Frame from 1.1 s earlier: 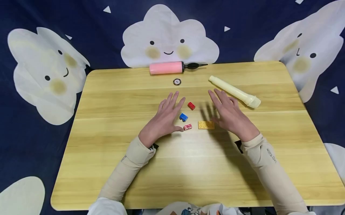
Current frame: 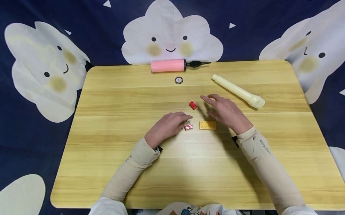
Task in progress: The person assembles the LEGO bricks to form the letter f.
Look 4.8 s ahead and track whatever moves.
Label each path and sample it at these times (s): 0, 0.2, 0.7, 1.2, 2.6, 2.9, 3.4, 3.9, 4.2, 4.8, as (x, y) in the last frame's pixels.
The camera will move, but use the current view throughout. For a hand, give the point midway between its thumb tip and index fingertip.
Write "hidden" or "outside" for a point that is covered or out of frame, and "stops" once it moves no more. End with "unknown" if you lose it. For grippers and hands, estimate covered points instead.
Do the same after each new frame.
small red LEGO brick: (189, 127) (189, 127) (189, 127) (189, 127) (191, 129) (192, 132) (192, 133) (190, 137) (191, 143) (190, 143)
small red LEGO brick: (193, 105) (193, 105) (193, 105) (192, 105) (196, 107) (198, 110) (197, 118) (196, 130) (194, 140) (193, 143)
left hand: (188, 121) (187, 123) (187, 125) (189, 127) (190, 131) (191, 134) (190, 136) (189, 140) (190, 146) (190, 145)
right hand: (204, 105) (200, 103) (195, 103) (194, 106) (196, 109) (198, 112) (198, 121) (196, 133) (195, 143) (194, 147)

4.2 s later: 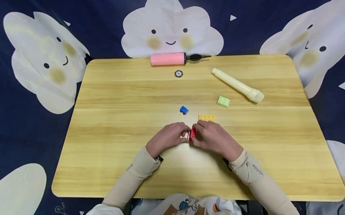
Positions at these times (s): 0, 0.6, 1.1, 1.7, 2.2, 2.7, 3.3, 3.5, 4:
right hand: (194, 136) (193, 140) (192, 140) (191, 140) (190, 139) (191, 139) (191, 139) (195, 140) (207, 129)

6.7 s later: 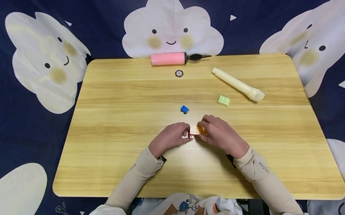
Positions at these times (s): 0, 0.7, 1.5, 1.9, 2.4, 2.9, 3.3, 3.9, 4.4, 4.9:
flat yellow LEGO plate: (198, 130) (195, 133) (194, 133) (194, 133) (194, 133) (194, 133) (193, 133) stops
right hand: (199, 132) (194, 136) (194, 136) (194, 137) (194, 137) (194, 136) (193, 136) (191, 117) (185, 108) (182, 110)

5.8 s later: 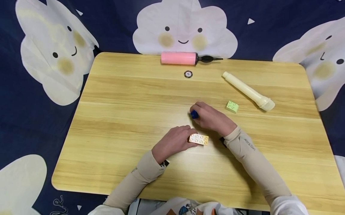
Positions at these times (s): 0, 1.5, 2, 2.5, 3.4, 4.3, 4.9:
small blue LEGO brick: (194, 114) (200, 134) (199, 136) stops
right hand: (192, 116) (199, 136) (198, 138) (198, 139) (198, 139) (223, 109) (229, 104)

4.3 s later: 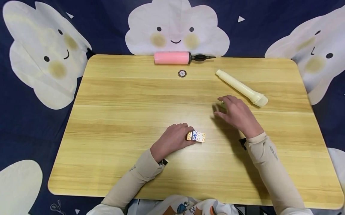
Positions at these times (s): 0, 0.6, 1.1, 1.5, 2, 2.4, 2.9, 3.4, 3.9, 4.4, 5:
light green LEGO brick: (223, 104) (225, 102) (226, 102) (224, 104) (222, 109) (218, 115) (207, 125) (201, 130) (201, 134) stops
right hand: (217, 107) (223, 102) (224, 104) (223, 104) (219, 109) (215, 115) (205, 125) (198, 132) (197, 136) stops

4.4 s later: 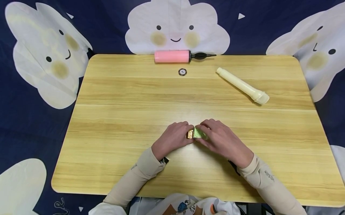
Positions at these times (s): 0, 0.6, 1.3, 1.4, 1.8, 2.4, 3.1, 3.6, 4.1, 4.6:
small red LEGO brick: hidden hidden hidden hidden hidden (196, 141) (201, 143) (200, 141) (200, 137) (199, 129)
small red LEGO brick: hidden hidden hidden hidden hidden (196, 138) (201, 137) (200, 135) (200, 130) (199, 124)
flat yellow LEGO plate: (191, 134) (191, 134) (191, 134) (192, 134) (191, 134) (196, 132) (202, 131) (201, 129) (201, 125) (200, 118)
small blue LEGO brick: hidden hidden hidden hidden hidden (197, 132) (201, 128) (199, 125) (199, 120) (198, 114)
light green LEGO brick: (200, 133) (199, 133) (200, 134) (200, 133) (200, 132) (203, 125) (205, 122) (199, 119) (199, 114) (198, 108)
left hand: (193, 137) (193, 137) (193, 137) (193, 137) (193, 137) (196, 133) (201, 131) (199, 131) (198, 125) (198, 118)
right hand: (196, 134) (196, 135) (196, 134) (196, 134) (197, 134) (200, 125) (203, 127) (202, 130) (201, 126) (200, 119)

